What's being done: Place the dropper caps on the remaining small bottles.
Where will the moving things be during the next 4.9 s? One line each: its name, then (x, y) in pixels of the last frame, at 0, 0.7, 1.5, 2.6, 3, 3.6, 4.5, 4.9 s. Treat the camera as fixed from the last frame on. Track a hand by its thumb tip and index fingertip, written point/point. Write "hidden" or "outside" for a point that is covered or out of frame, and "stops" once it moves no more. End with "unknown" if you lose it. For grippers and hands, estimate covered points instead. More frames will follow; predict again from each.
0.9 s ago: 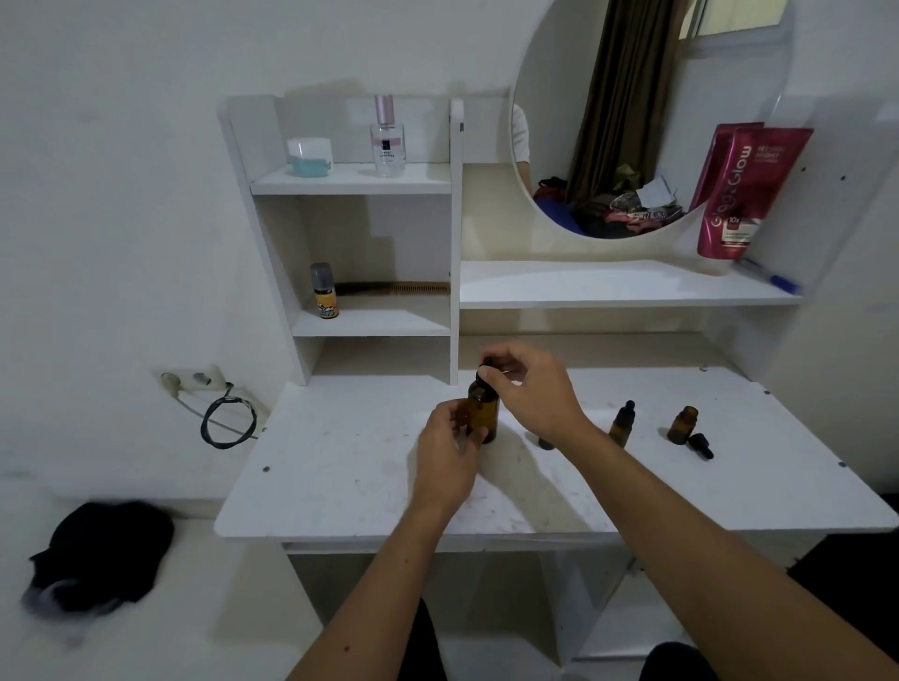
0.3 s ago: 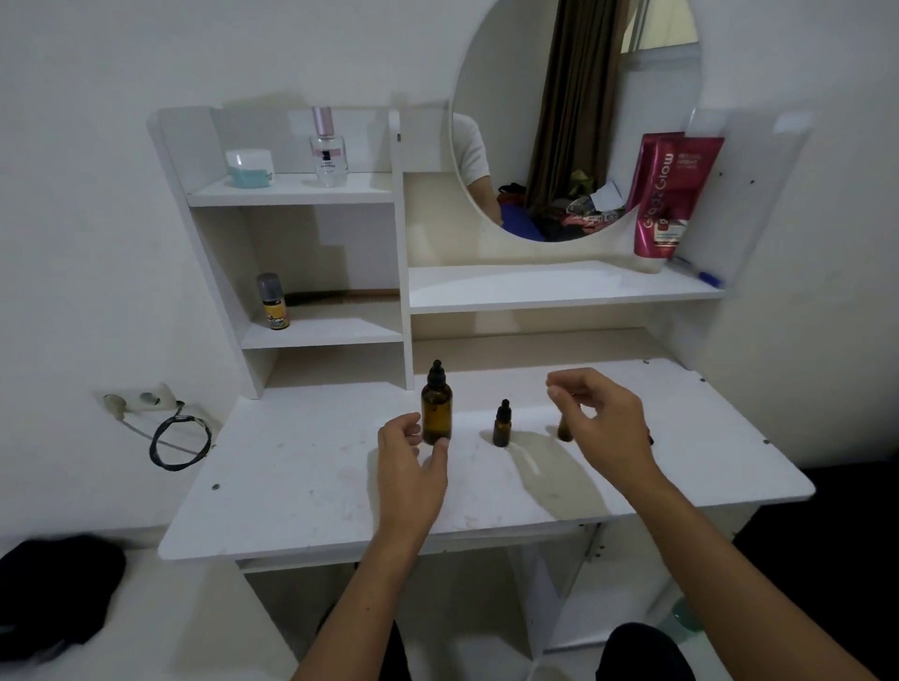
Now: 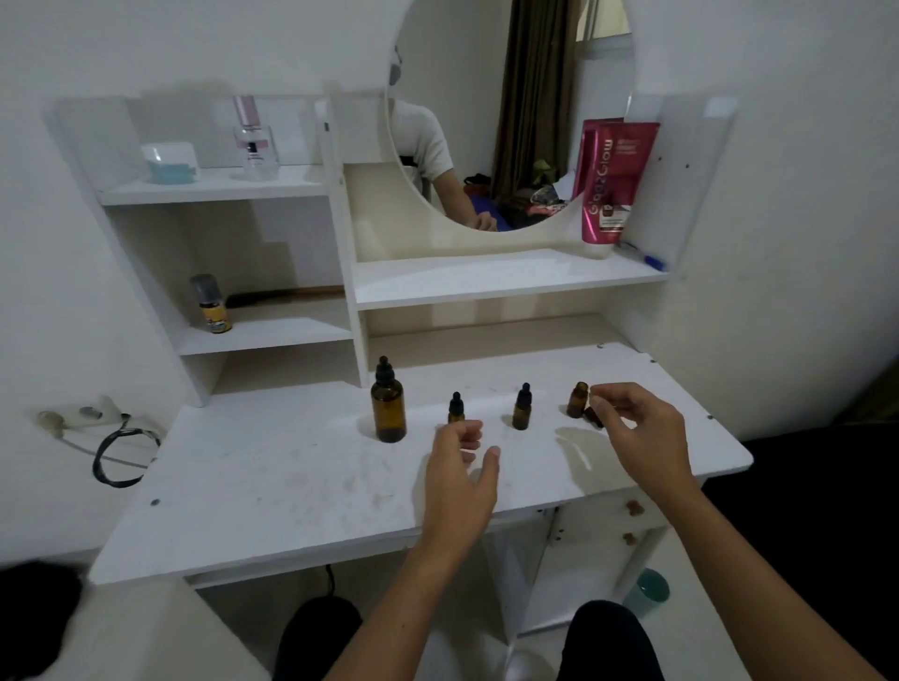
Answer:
small black dropper cap: (593, 417) (600, 414) (615, 374) (583, 389) stops
left hand: (495, 446)/(479, 423) (573, 424)/(558, 391) (581, 405)/(574, 391) (578, 414)/(578, 394) stops
right hand: (597, 404)/(594, 396) (602, 420)/(608, 420) (628, 378)/(626, 365) (596, 387)/(580, 376) (592, 387)/(590, 379) (594, 393)/(583, 380) (597, 388)/(588, 366) (594, 394)/(586, 380)

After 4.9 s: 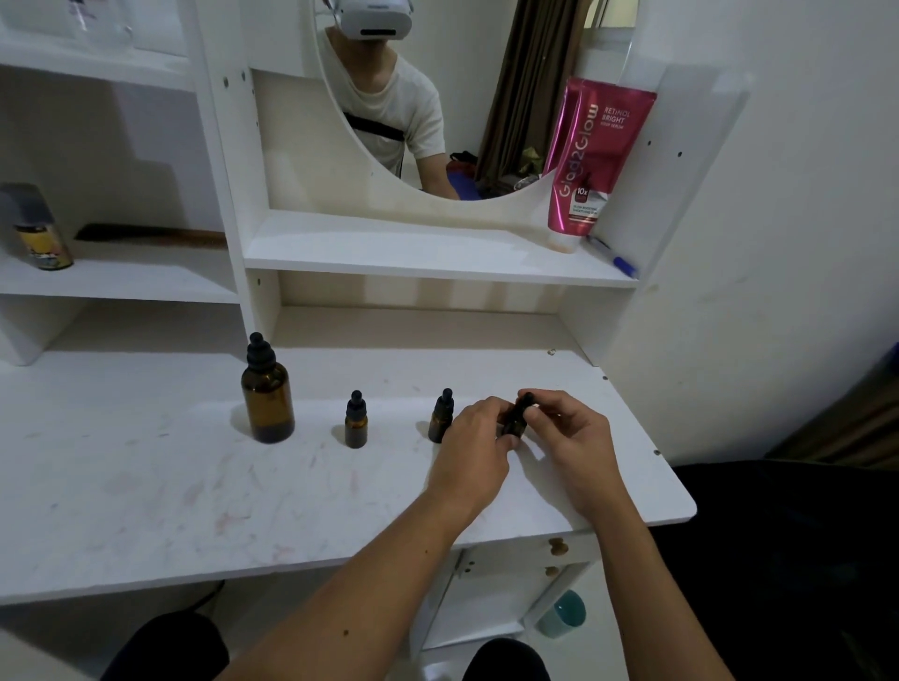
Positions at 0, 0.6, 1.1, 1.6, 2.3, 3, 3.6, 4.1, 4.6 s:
left hand: (509, 431)/(512, 411) (509, 429)/(511, 414) (510, 441)/(499, 394) (445, 472)/(437, 434) (270, 420)/(244, 377) (279, 421)/(266, 384) stops
right hand: (531, 412)/(524, 394) (526, 413)/(522, 398) (529, 415)/(532, 389) (534, 431)/(545, 407) (263, 358)/(262, 324) (263, 358)/(270, 337) (277, 354)/(269, 335) (249, 357)/(274, 343) (273, 349)/(271, 330)

